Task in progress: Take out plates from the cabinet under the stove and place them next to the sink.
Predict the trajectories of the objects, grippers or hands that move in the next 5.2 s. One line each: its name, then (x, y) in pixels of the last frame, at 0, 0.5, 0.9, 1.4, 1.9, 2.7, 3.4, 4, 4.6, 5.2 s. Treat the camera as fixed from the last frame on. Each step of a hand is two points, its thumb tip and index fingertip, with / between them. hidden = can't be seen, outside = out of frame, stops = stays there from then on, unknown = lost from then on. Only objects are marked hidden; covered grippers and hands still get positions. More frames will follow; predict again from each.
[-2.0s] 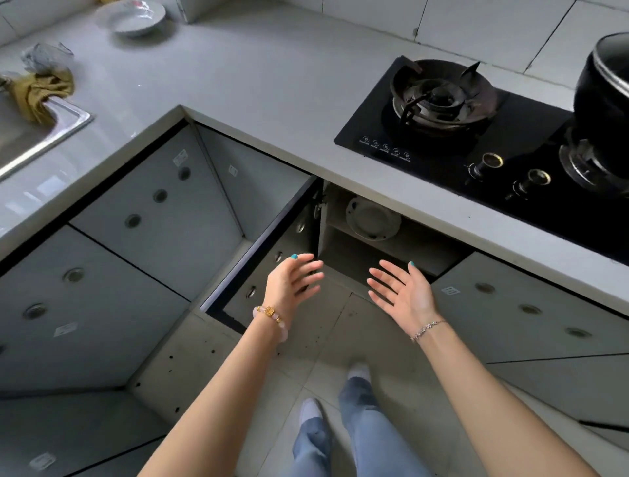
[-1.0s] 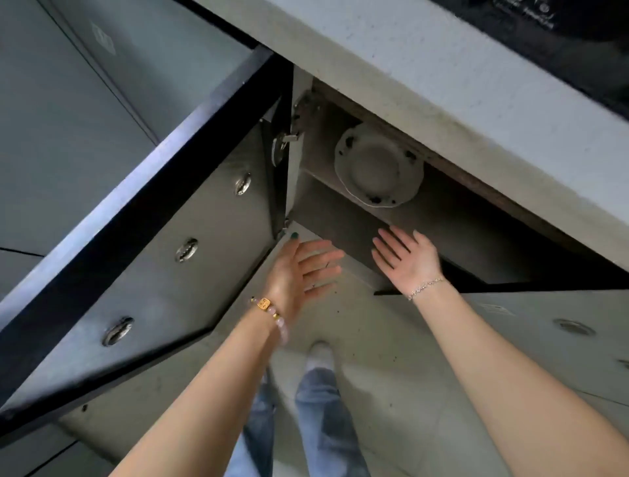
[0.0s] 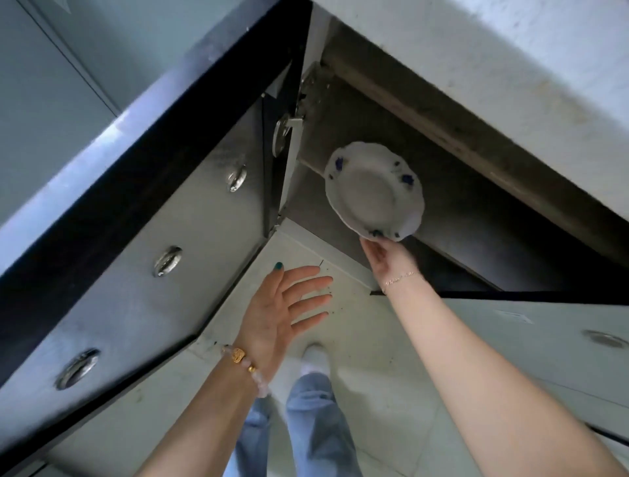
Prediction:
scalloped white plate with blue flowers: (374, 192) (390, 446) hidden hidden hidden hidden hidden hidden hidden hidden
gray cabinet door with black edge: (152, 256) (152, 256) (152, 256) (152, 256) (187, 283) (425, 313) (327, 220) (327, 220) (327, 220) hidden
left hand: (281, 267)/(319, 273) (165, 356)/(269, 359) unknown
right hand: (369, 236)/(368, 229) (370, 455)/(367, 436) outside unknown

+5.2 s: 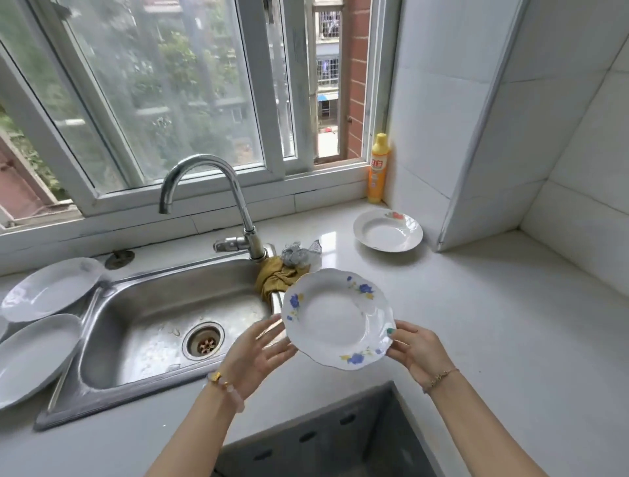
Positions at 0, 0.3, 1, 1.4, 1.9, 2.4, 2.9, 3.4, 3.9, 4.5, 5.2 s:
scalloped white plate with blue flowers: (338, 319) (347, 282) (322, 215) (305, 212) (298, 222) stops
round white plate with orange flowers: (388, 230) (388, 230) (388, 230) (388, 230) (388, 230) (388, 230) (388, 230) (388, 230) (387, 230) (369, 221) (353, 213)
left hand: (275, 321)/(287, 319) (247, 296)/(261, 291) (232, 247)/(249, 244) (233, 240)/(249, 238) (239, 238)/(253, 237) (239, 238)/(253, 236) (239, 236)/(253, 234) (262, 236)/(277, 235) (282, 246)/(297, 246) (276, 244)/(291, 243) (273, 235)/(287, 233)
right hand: (386, 336)/(379, 327) (385, 302)/(379, 292) (346, 235)/(346, 228) (332, 227)/(332, 223) (323, 236)/(319, 229) (320, 238)/(320, 235) (317, 236)/(319, 235) (366, 233)/(359, 254) (387, 247)/(387, 251) (371, 241)/(374, 234) (357, 231)/(359, 228)

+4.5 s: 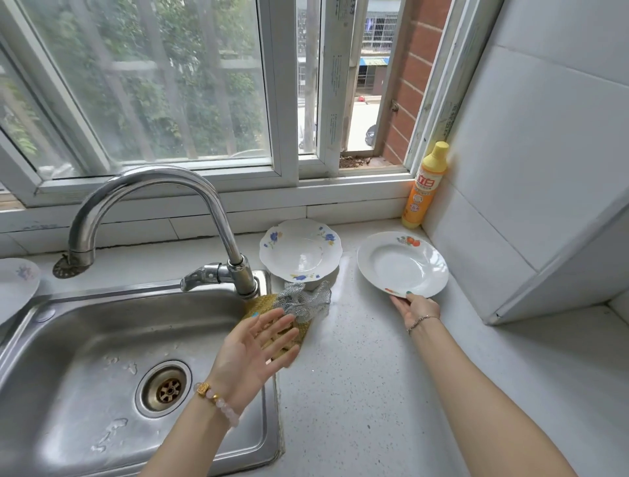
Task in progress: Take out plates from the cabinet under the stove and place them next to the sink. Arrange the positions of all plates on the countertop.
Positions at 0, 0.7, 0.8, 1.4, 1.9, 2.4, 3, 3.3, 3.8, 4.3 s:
round white plate with orange flowers: (402, 265) (382, 243) (381, 242) (383, 240) (375, 241) (375, 241) (375, 241) (375, 241) hidden hidden
left hand: (262, 313)/(286, 310) (263, 289)/(284, 286) (262, 289)/(283, 286) (255, 290)/(277, 286) (256, 276)/(279, 273) (206, 293)/(227, 286) outside outside outside outside
right hand: (402, 300)/(407, 287) (383, 274)/(386, 267) (382, 271)/(385, 265) (387, 267)/(387, 264) (386, 269)/(383, 273) (344, 270)/(328, 270) (148, 384)/(117, 400) (41, 398)/(3, 415) outside outside

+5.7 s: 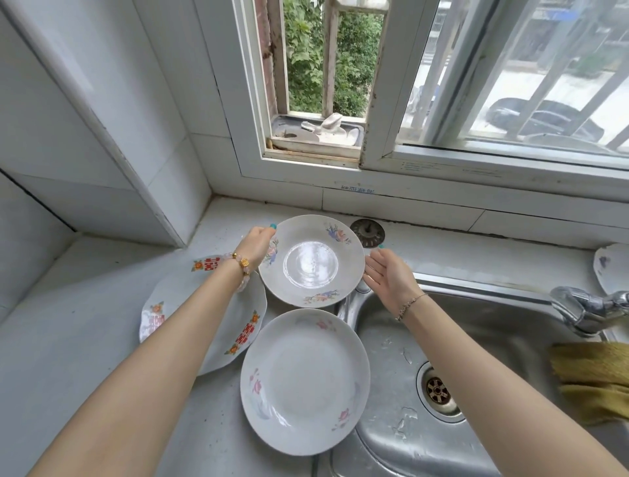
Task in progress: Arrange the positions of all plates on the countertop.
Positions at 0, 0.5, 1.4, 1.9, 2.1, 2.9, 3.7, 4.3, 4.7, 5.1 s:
round white plate with small pink flowers: (305, 381) (305, 381) (305, 381) (300, 384) (298, 384) (291, 393) (278, 405) (277, 410) (280, 389) (281, 396)
left hand: (274, 229)/(267, 246) (222, 298)/(237, 293) (229, 413)/(230, 395) (255, 431)/(258, 410) (253, 428)/(254, 409) (234, 432)/(233, 409) (221, 433)/(220, 419) (176, 419)/(196, 401) (188, 399)/(209, 383) (193, 401)/(209, 387)
right hand: (377, 250)/(365, 253) (386, 313)/(369, 311) (374, 368)/(359, 367) (408, 376)/(390, 367) (407, 380)/(389, 369) (400, 385)/(381, 383) (397, 388)/(375, 384) (359, 398)/(346, 381) (358, 368)/(341, 358) (360, 376)/(342, 368)

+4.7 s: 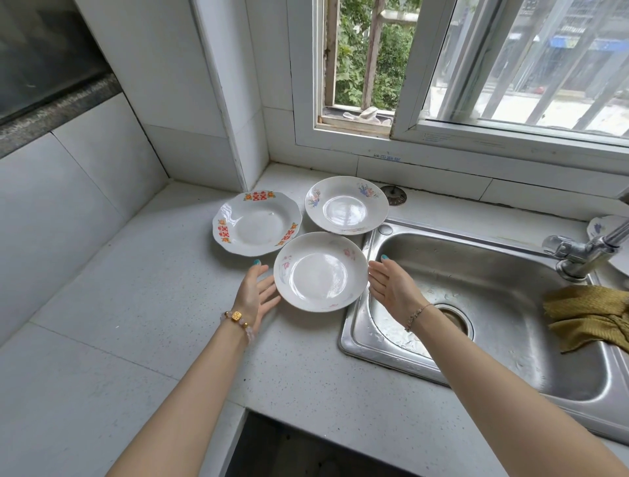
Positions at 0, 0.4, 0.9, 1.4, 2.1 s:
left hand: (261, 261)/(270, 266) (263, 263)/(269, 270) (237, 257)/(238, 259) (245, 258)/(238, 246) (250, 254)/(238, 246)
right hand: (378, 259)/(365, 262) (380, 264)/(366, 266) (383, 242)/(367, 241) (374, 238)/(359, 237) (377, 249)/(365, 247)

